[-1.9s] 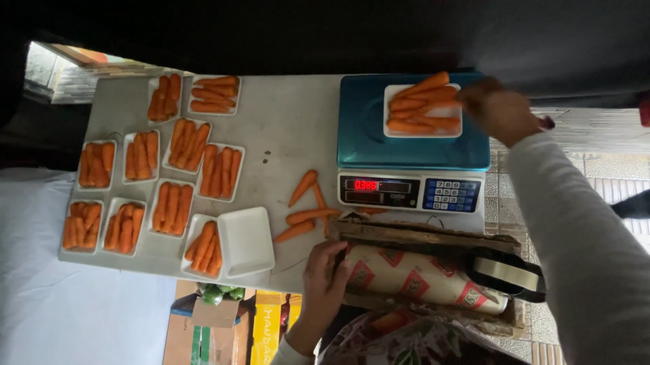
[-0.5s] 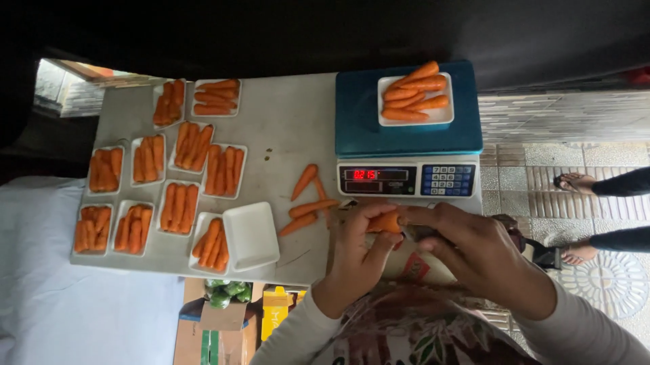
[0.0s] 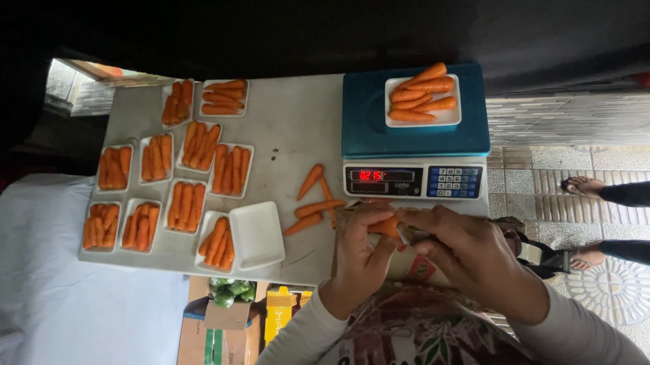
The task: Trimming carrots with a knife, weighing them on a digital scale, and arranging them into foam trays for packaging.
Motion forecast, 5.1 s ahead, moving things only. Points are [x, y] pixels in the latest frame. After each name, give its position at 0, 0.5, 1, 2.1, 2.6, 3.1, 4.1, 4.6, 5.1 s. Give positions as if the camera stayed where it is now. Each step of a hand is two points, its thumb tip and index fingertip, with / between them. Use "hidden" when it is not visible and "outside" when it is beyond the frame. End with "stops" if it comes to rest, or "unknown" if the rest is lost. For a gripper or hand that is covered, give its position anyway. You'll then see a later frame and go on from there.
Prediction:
knife with reddish-brown handle: [414, 235] [415, 233] [436, 223] hidden hidden hidden [458, 89] [440, 104] [414, 176]
small orange carrot: [383, 225] [384, 225] [396, 229] [424, 192] [435, 105] [432, 102] hidden hidden hidden
slender orange carrot: [411, 117] [411, 117] [411, 117] [411, 117] [411, 117] [411, 117] [411, 117] [388, 108] [379, 183]
left hand: [392, 232]/[389, 213] [397, 232]/[392, 212] [409, 239]/[405, 214] [404, 220]/[383, 182] [377, 225]/[376, 210] [367, 234]/[365, 219] [357, 235]/[357, 221] [354, 238]/[352, 224] [389, 192]/[381, 170]
right hand: [420, 247]/[402, 213] [417, 245]/[409, 218] [445, 222]/[435, 208] [443, 178]/[439, 183] [460, 111]/[454, 106] [444, 74]/[453, 70] [400, 103]/[392, 106] [382, 109]/[384, 109] [388, 187]/[390, 172]

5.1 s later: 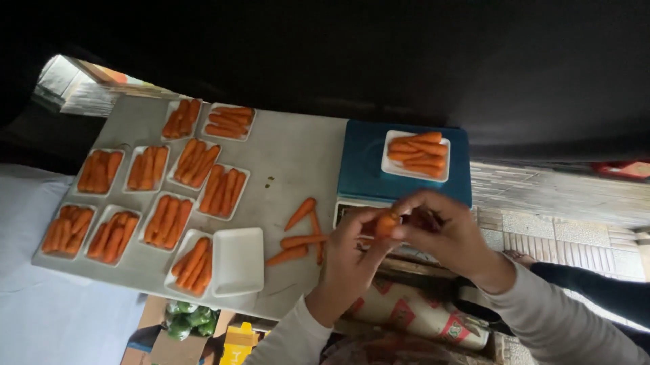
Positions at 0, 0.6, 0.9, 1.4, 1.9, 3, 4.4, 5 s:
knife with reddish-brown handle: [418, 223] [417, 264] [422, 269] [426, 275] [456, 253] [425, 255] hidden [467, 203]
slender orange carrot: [384, 225] [392, 247] [390, 257] [392, 261] [387, 265] [386, 268] [371, 188] [401, 147]
short tapered carrot: hidden hidden hidden hidden hidden [416, 174] [411, 166] [440, 180]
left hand: [395, 234]/[388, 214] [389, 259]/[399, 229] [392, 271]/[401, 237] [393, 273]/[403, 240] [380, 253]/[392, 229] [381, 260]/[396, 235] [366, 180]/[359, 175] [401, 159]/[392, 145]
right hand: [394, 230]/[397, 217] [423, 275]/[407, 237] [426, 285]/[409, 246] [428, 289]/[412, 249] [460, 264]/[441, 232] [437, 269]/[417, 238] [416, 165]/[409, 148] [451, 181]/[448, 174]

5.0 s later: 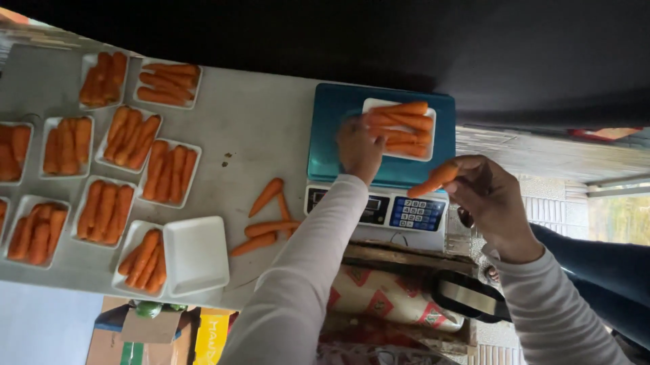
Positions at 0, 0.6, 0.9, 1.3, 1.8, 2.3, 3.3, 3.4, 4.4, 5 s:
knife with reddish-brown handle: [465, 211] [443, 242] [428, 263] [438, 287] [437, 300] [429, 301] hidden hidden hidden hidden
short tapered carrot: [434, 180] [400, 211] [398, 241] [406, 266] [403, 275] [397, 275] [380, 286] [380, 286] [384, 173] [406, 142]
left hand: [382, 135]/[371, 118] [413, 222]/[415, 200] [408, 254]/[417, 218] [425, 285]/[424, 248] [420, 292]/[424, 257] [414, 293]/[419, 257] [412, 304]/[410, 268] [410, 305]/[411, 263] [332, 248]/[327, 216] [253, 273]/[257, 268]
right hand: [447, 182]/[443, 173] [480, 239]/[441, 184] [440, 278]/[420, 236] [446, 302]/[426, 258] [446, 319]/[428, 273] [436, 319]/[423, 271] [420, 318]/[415, 290] [420, 320]/[413, 286] [401, 174]/[405, 179] [444, 127]/[443, 131]

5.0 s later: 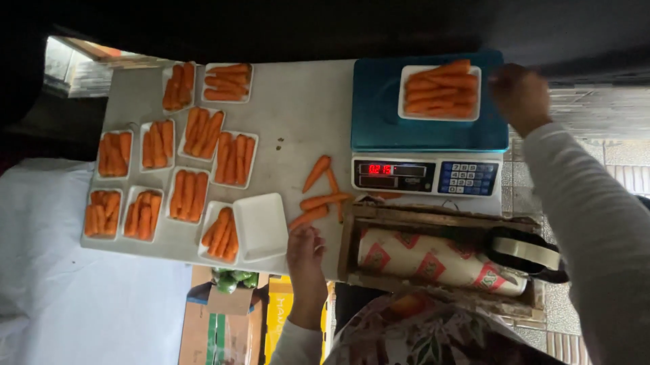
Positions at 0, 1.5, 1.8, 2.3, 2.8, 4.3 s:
knife with reddish-brown handle: hidden [511, 125] [508, 127] [462, 175] [414, 225] [321, 216]
short tapered carrot: [452, 101] [447, 102] [442, 104] [338, 231] [389, 250] [317, 248]
left hand: [309, 231]/[312, 228] [319, 232]/[319, 230] [319, 234]/[318, 231] [320, 217]/[332, 219] [419, 239]/[415, 237] [333, 234]/[335, 241]
right hand: [493, 79]/[492, 84] [442, 101]/[443, 102] [437, 96]/[444, 100] [381, 213]/[373, 197] [392, 200]/[378, 197] [509, 65]/[506, 71]

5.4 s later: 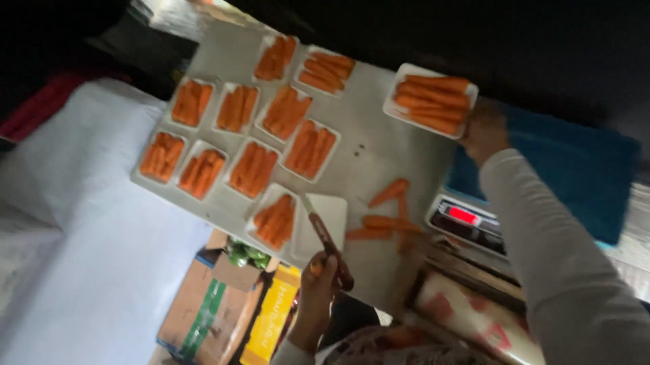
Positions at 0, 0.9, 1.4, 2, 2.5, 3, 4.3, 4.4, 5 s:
knife with reddish-brown handle: [324, 238] [224, 212] hidden hidden [304, 213] [368, 191] hidden hidden hidden
white foam tray of small carrots: [431, 101] [408, 104] [403, 100] stops
white foam tray of long carrots: [325, 71] [325, 71] [325, 71] [324, 74] [445, 62] [548, 166] stops
short tapered carrot: [317, 269] [224, 246] hidden hidden hidden [358, 207] stops
thick orange carrot: hidden hidden hidden [321, 76] [442, 65] [541, 165] [548, 162] [548, 162] [548, 168]
left hand: [335, 257]/[337, 266] [235, 231]/[237, 237] unknown
right hand: [449, 132]/[466, 103] [437, 115]/[445, 116] [351, 120]/[359, 115] [352, 92]/[353, 87] [473, 106]/[482, 86] [566, 205]/[590, 199] outside outside unknown

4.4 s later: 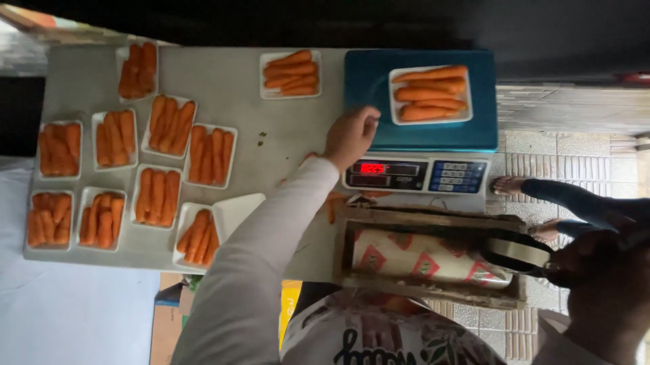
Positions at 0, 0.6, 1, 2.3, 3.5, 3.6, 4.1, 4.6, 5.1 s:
knife with reddish-brown handle: hidden hidden hidden [556, 305] [539, 298] [536, 298] [531, 291] [592, 282] hidden
thick orange carrot: [425, 94] [429, 98] [437, 86] [618, 332] [556, 302] [549, 299] [545, 299] [567, 317] [426, 101]
left hand: [375, 124]/[378, 118] [408, 95]/[403, 93] [419, 87]/[415, 67] [567, 322]/[567, 252] [516, 290]/[521, 240] [512, 288]/[517, 239] [518, 297]/[516, 241] [532, 310]/[529, 250] [421, 89]/[398, 61]

